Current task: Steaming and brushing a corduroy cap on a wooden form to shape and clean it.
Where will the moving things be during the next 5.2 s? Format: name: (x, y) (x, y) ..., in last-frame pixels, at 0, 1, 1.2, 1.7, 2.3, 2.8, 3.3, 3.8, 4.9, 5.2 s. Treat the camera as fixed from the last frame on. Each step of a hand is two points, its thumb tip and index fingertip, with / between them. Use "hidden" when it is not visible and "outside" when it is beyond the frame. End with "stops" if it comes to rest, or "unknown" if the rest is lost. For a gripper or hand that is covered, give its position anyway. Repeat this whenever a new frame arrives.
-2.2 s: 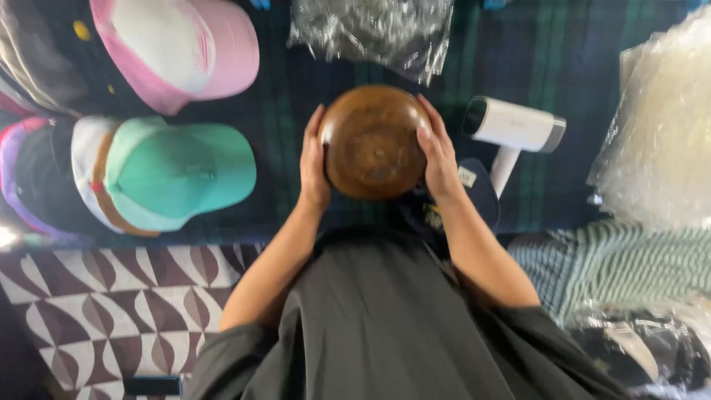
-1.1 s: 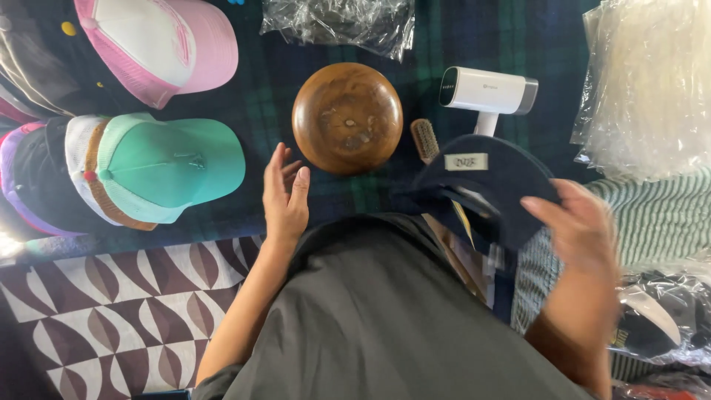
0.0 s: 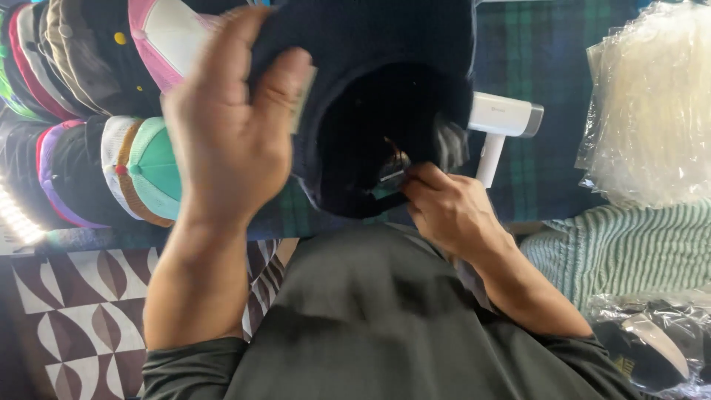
navy corduroy cap: (372, 94) (359, 123) (362, 144) stops
wooden bristle brush: (428, 148) (428, 148) (428, 148) (428, 148) (428, 148) (428, 148) (428, 148) hidden (417, 176) (308, 149)
left hand: (298, 54)/(269, 12) (338, 193)/(359, 179) (343, 224)/(361, 214) (312, 150)/(312, 130) (342, 78)/(352, 78) (323, 185)/(316, 170) (309, 124)/(314, 103) (310, 108)/(321, 93) (380, 222)/(375, 184) (320, 167)/(291, 139)
right hand: (415, 197)/(400, 189) (423, 177)/(403, 154) (417, 192)/(399, 187) (423, 155)/(418, 141) (406, 81)/(378, 83) (401, 186)/(406, 165) (420, 120)/(411, 97) (422, 103)/(403, 88) (405, 213)/(428, 184) (395, 181)/(400, 180)

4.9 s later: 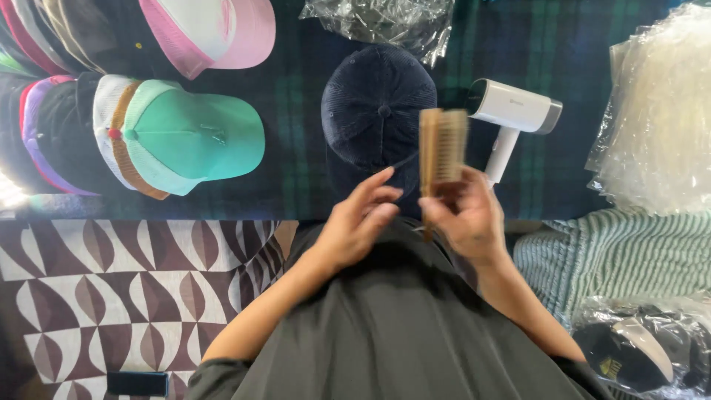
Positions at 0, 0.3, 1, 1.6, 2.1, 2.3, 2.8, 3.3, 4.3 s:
wooden bristle brush: (440, 161) (329, 121) (384, 101) (315, 124) (337, 114) (361, 81) (313, 129) (316, 153) (384, 134)
left hand: (389, 208)/(387, 168) (332, 144)/(304, 112) (361, 131)/(365, 97) (312, 150)/(302, 127) (325, 159)/(329, 132) (339, 121)/(345, 88) (314, 159)/(296, 135) (323, 177)/(306, 155) (365, 175)/(352, 161)
right hand: (415, 201)/(442, 172) (410, 165)/(416, 165) (419, 124)/(432, 99) (413, 121)/(429, 88) (416, 120)/(435, 88) (417, 117)/(434, 85) (425, 113)/(438, 81) (429, 113)/(439, 83) (397, 178)/(399, 146)

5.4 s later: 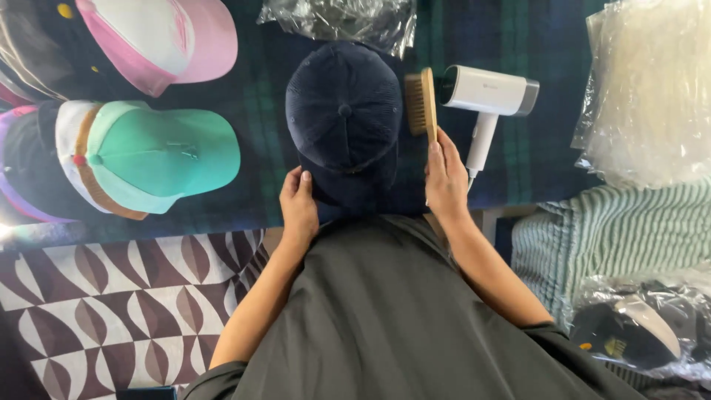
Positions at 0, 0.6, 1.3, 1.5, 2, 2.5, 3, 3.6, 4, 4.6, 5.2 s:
wooden bristle brush: (423, 111) (420, 132) (412, 126) (429, 135) (378, 185) (366, 208) (402, 182) (340, 204) (321, 180) (335, 197) (389, 176)
left hand: (305, 172)/(308, 166) (306, 170)/(309, 164) (306, 172)/(310, 167) (306, 171)/(309, 166) (305, 171)/(312, 169) (306, 174)/(312, 175) (308, 178)/(313, 179) (283, 176)/(315, 178) (259, 178)/(310, 179) (314, 185)/(321, 182) (308, 181)/(315, 176)
right hand: (435, 143)/(435, 131) (428, 157)/(429, 141) (424, 163)/(435, 144) (430, 167)/(439, 153) (396, 213)/(402, 199) (395, 220)/(392, 207) (425, 194)/(426, 185) (372, 215)/(362, 201) (345, 201)/(343, 185) (370, 202)/(362, 192) (420, 164)/(421, 158)

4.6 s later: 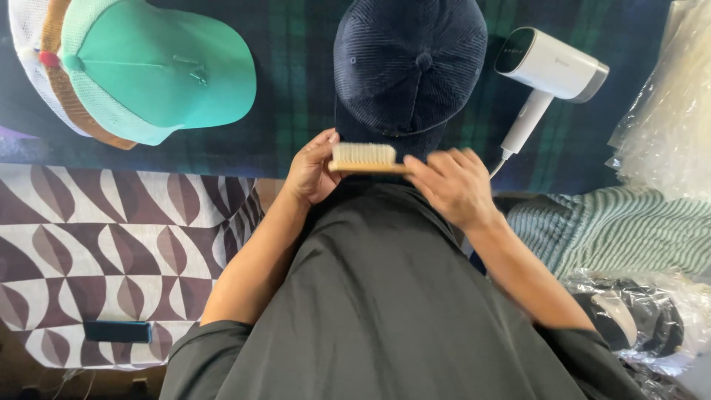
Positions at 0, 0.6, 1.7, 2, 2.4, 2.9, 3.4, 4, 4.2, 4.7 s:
wooden bristle brush: (371, 161) (425, 143) (428, 92) (486, 30) (485, 0) (488, 3) outside (484, 63) (493, 70) (472, 95)
left hand: (334, 138)/(343, 135) (333, 133)/(341, 128) (329, 135)/(336, 131) (329, 128)/(334, 124) outside outside outside outside outside outside
right hand: (411, 174)/(405, 160) (462, 135)/(467, 129) (462, 136)/(471, 108) (505, 55)/(487, 74) (504, 37)/(488, 38) (507, 55)/(503, 31) (519, 51)/(506, 31) (497, 88)/(480, 80) (501, 129)/(505, 101) (466, 144)/(482, 117)

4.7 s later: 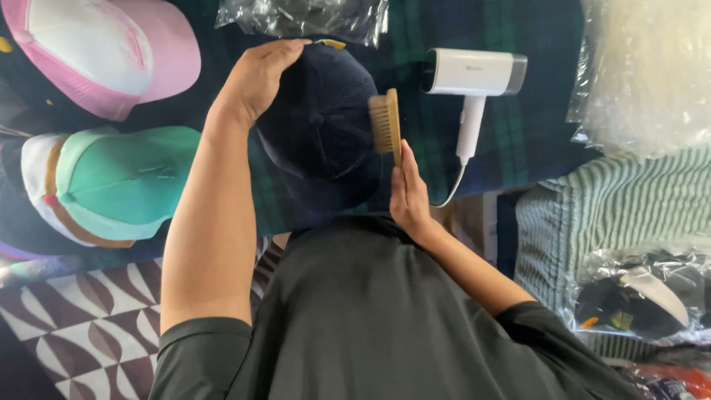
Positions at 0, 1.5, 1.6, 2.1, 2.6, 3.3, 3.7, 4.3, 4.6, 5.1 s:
wooden bristle brush: (389, 129) (357, 24) (317, 69) (318, 79) (383, 38) (379, 68) (374, 91) (371, 107) (405, 109) (436, 110)
left hand: (298, 46)/(310, 42) (243, 11)/(262, 9) (243, 7)/(258, 4) (209, 1)/(261, 2) (208, 0)/(265, 4) (294, 41)/(302, 44) (298, 34)/(307, 41) (297, 44)/(305, 52) (294, 38)/(297, 41) (227, 39)/(223, 17)
right hand: (398, 171)/(406, 144) (403, 56)/(400, 31) (371, 84)/(356, 60) (372, 91)/(355, 70) (415, 60)/(404, 46) (415, 96)/(401, 79) (404, 140)/(405, 114) (397, 157)/(400, 130) (416, 146)/(416, 127) (442, 164)/(443, 157)

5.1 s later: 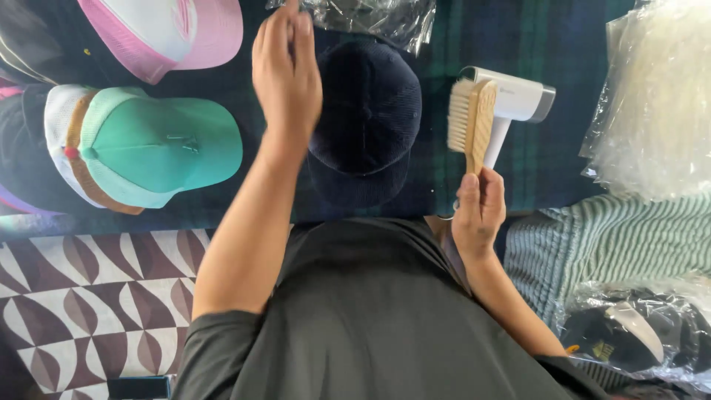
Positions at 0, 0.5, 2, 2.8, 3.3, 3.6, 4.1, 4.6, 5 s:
wooden bristle brush: (474, 127) (331, 73) (280, 68) (303, 87) (285, 127) (298, 135) (303, 131) (290, 167) (289, 159)
left hand: (303, 24)/(300, 2) (328, 113)/(295, 67) (272, 104)/(263, 65) (296, 119)/(281, 83) (283, 148)/(272, 127) (299, 162)/(281, 134) (307, 161)/(280, 139) (293, 186)/(282, 168) (294, 186)/(278, 161)
right hand: (473, 179)/(472, 172) (406, 119)/(404, 96) (400, 91)/(401, 67) (406, 89)/(406, 64) (403, 92)/(400, 70) stops

